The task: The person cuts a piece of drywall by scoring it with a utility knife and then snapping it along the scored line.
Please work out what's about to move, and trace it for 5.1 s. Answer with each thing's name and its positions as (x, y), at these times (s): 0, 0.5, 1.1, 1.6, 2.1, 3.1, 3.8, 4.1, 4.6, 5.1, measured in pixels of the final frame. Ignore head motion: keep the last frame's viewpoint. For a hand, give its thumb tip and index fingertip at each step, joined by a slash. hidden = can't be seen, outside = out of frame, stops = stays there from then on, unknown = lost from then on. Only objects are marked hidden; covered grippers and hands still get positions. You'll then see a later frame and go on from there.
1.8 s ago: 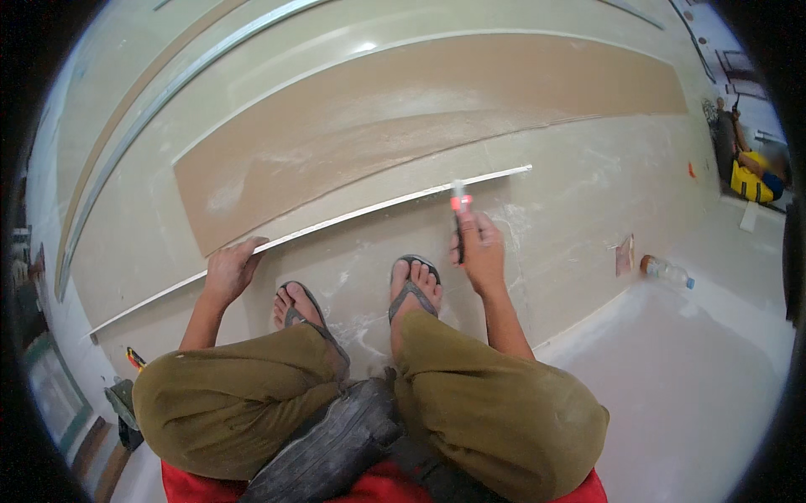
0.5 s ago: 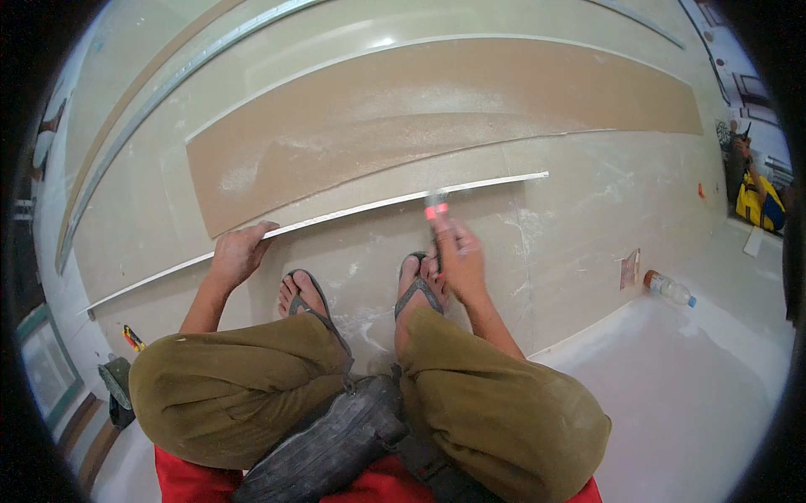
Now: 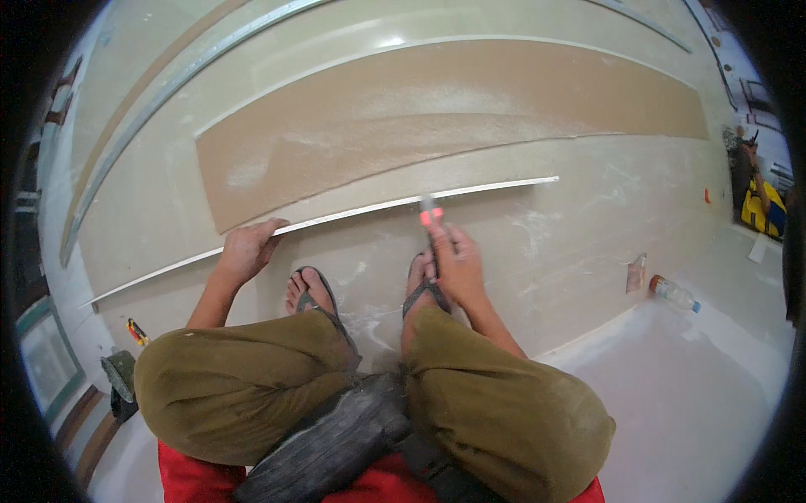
long white-edged drywall strip: (324, 219) (313, 222) (312, 222) (375, 204) (381, 197) (370, 202) (367, 201) (370, 202) (361, 203) (364, 204)
red and black utility knife: (431, 223) (411, 234) (511, 187) (588, 183) (579, 186) (547, 192) (519, 199) (490, 202) (461, 200) (511, 179)
left hand: (281, 238)/(284, 223) (285, 235)/(287, 223) (244, 243)/(241, 235) (256, 242)/(255, 227) (262, 233)/(266, 221) (268, 235)/(271, 221) (267, 234)/(271, 221) (267, 234)/(272, 219) (270, 233)/(271, 221) (260, 240)/(256, 230)
right hand: (452, 223)/(446, 239) (422, 238)/(417, 243) (497, 195)/(511, 184) (583, 181)/(587, 174) (575, 193)/(580, 176) (538, 199)/(544, 182) (511, 206)/(518, 186) (487, 212)/(491, 192) (445, 213)/(472, 175) (500, 186)/(513, 172)

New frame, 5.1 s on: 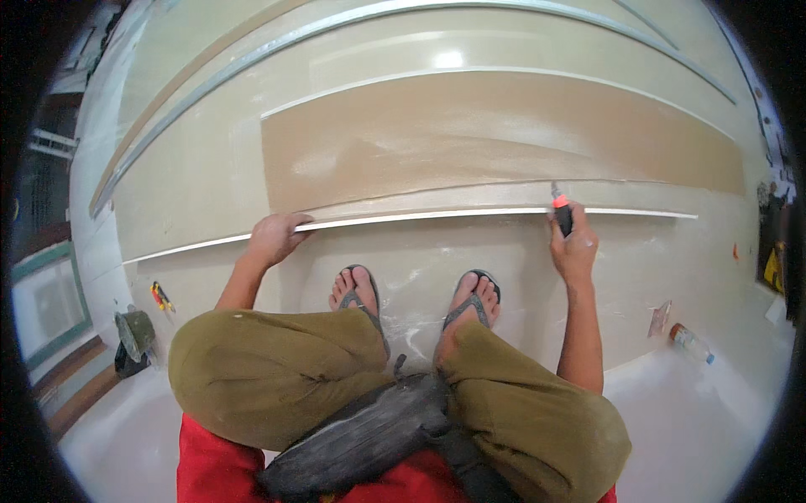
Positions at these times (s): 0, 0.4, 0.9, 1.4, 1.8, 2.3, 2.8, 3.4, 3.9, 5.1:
long white-edged drywall strip: (422, 215) (481, 195) (490, 194) (486, 195) (478, 198) (465, 200) (456, 202) (514, 200) (526, 191) (518, 190)
red and black utility knife: (562, 211) (647, 206) (615, 210) (628, 211) (479, 228) (524, 218) (533, 197) (651, 206) (597, 206) (551, 217)
left hand: (311, 233)/(307, 222) (296, 228)/(297, 216) (306, 227)/(305, 217) (308, 227)/(307, 217) (304, 228)/(303, 218) (309, 227)/(307, 216) (315, 228)/(312, 216) (322, 233)/(326, 218) (321, 225)/(325, 212) (315, 228)/(319, 215)
right hand: (551, 216)/(564, 205) (640, 201)/(643, 196) (617, 212)/(615, 202) (630, 213)/(626, 205) (482, 234)/(478, 227) (522, 228)/(515, 223) (527, 210)/(538, 186) (643, 203)/(638, 204) (598, 215)/(594, 201) (558, 220)/(547, 211)

